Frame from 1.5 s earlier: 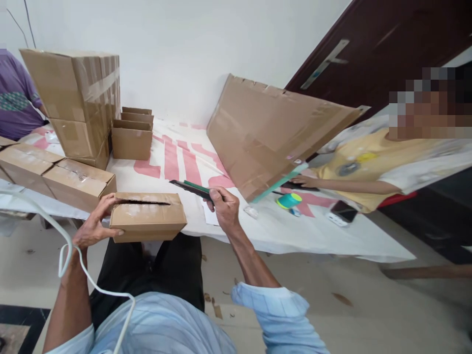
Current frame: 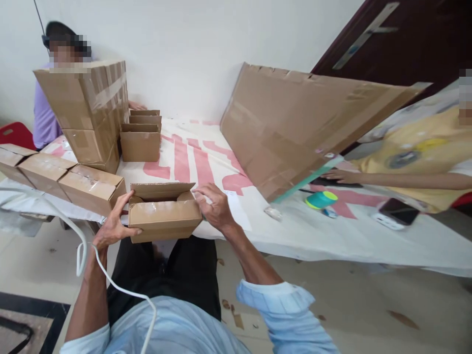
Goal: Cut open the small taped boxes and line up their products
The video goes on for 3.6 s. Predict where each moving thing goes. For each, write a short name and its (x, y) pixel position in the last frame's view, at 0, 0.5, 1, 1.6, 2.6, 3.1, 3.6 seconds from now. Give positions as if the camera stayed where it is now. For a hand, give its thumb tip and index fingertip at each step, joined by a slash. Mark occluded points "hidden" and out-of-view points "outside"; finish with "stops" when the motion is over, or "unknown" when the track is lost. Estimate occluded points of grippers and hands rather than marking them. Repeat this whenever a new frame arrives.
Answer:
small cardboard box: (164, 213) (166, 215) (171, 215) (174, 209) (169, 199) stops
red snack packet: hidden (165, 214) (164, 214) (165, 206) (165, 150) (169, 153) (278, 158)
left hand: (143, 231)/(134, 191) (146, 228)/(139, 192) (148, 229)/(141, 192) (150, 223)/(142, 187) (148, 149)/(135, 153) (155, 156)/(142, 155) (149, 208)/(143, 186)
right hand: (194, 195)/(187, 194) (178, 231)/(176, 236) (174, 216)/(168, 213) (176, 204)/(170, 202) (188, 154)/(182, 154) (181, 155)/(183, 158) (286, 166)/(286, 162)

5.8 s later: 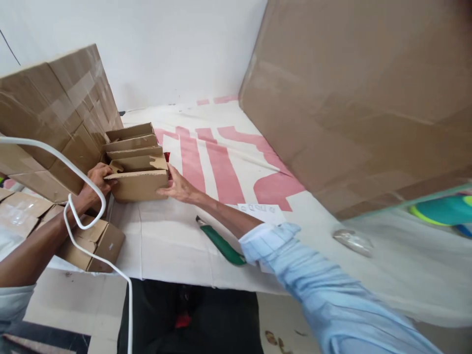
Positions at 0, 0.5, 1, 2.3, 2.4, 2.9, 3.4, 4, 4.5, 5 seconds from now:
small cardboard box: (137, 178) (138, 165) (135, 164) stops
small cardboard box: (92, 244) (92, 244) (91, 242) (142, 278) (141, 281) (139, 284) (129, 306) (126, 305) (136, 285) (139, 284)
green utility knife: (220, 243) hidden hidden (226, 253) (222, 241) (222, 241) hidden hidden (217, 239) (151, 269)
left hand: (116, 182)/(113, 181) (108, 198)/(113, 183) (77, 258)/(93, 218) (145, 307)/(106, 251) (149, 312)/(106, 255) (151, 317)/(106, 258) (164, 307)/(110, 262) (155, 305)/(110, 264) (129, 313)/(98, 267) (128, 306)/(103, 274)

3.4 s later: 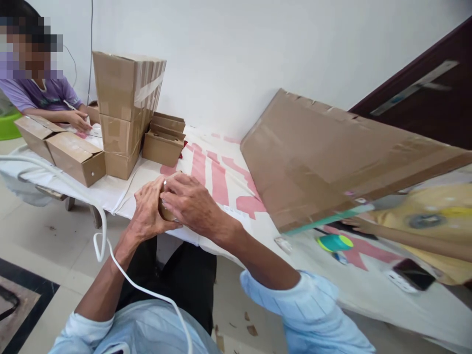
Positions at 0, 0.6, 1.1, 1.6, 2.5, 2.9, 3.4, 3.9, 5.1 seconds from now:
green utility knife: hidden hidden (207, 218) (180, 197) (164, 193) (193, 192) (198, 190) (226, 195) hidden
left hand: (181, 221)/(166, 177) (174, 220)/(164, 179) (153, 223)/(140, 188) (148, 224)/(135, 199) (148, 222)/(137, 197) (147, 220)/(139, 197) (147, 219)/(142, 199) (145, 221)/(144, 189) (145, 216)/(141, 179)
right hand: (163, 200)/(159, 203) (180, 190)/(172, 192) (208, 224)/(211, 225) (187, 198)/(187, 202) (168, 192)/(172, 195) (197, 190)/(201, 192) (204, 191)/(208, 192) (230, 200)/(226, 201) (170, 210)/(167, 214)

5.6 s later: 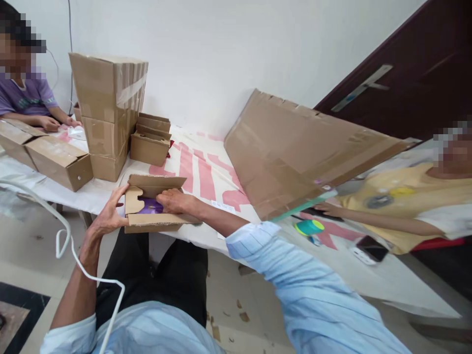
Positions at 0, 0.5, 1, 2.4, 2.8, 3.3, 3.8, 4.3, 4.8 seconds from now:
small cardboard box: (155, 206) (157, 206) (163, 211) (166, 195) (176, 187) (158, 165) (159, 154) (161, 143) (162, 146)
purple tissue pack: (151, 206) (155, 206) (172, 174) (183, 164) (173, 155) (160, 151) hidden hidden hidden
left hand: (136, 221)/(131, 184) (137, 221)/(131, 184) (148, 196)/(146, 155) (147, 223)/(159, 210) (159, 197)/(162, 177) (139, 175)/(143, 178) (144, 161)/(147, 160) (153, 146)/(155, 147) (150, 161)/(156, 152)
right hand: (163, 210)/(161, 208) (161, 198)/(164, 204) (185, 161)/(188, 167) (190, 168)/(195, 164) (180, 162)/(184, 155) (165, 163)/(166, 157) unknown

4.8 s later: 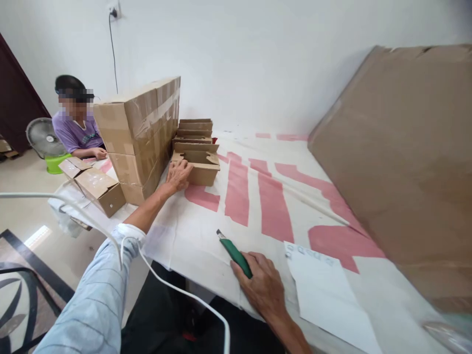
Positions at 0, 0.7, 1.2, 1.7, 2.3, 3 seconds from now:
small cardboard box: (100, 191) (103, 191) (104, 191) (108, 202) (161, 225) (158, 219)
green utility knife: (235, 255) (236, 251) (236, 249) (236, 249) (246, 247) (246, 247)
left hand: (184, 182)/(192, 170) (96, 205)/(114, 182) (98, 202)/(119, 183) (106, 215)/(126, 191) (181, 251)/(195, 218) (185, 243)/(195, 211)
right hand: (235, 261)/(236, 255) (237, 258)/(238, 255) (238, 258)/(239, 255) (238, 255)/(238, 252) (200, 256)/(198, 246) (196, 246)/(192, 243)

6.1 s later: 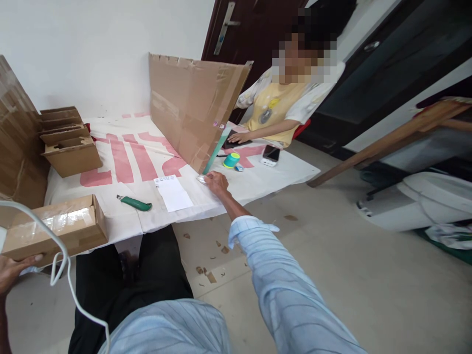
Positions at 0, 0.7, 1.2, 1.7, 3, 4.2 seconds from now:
small cardboard box: hidden hidden (83, 234) (97, 232) (87, 242) (99, 231)
right hand: (205, 178)/(205, 177) (207, 178)/(205, 179) (204, 184)/(204, 185) (168, 200)/(168, 198) (76, 236)/(73, 239) (77, 221)/(84, 228)

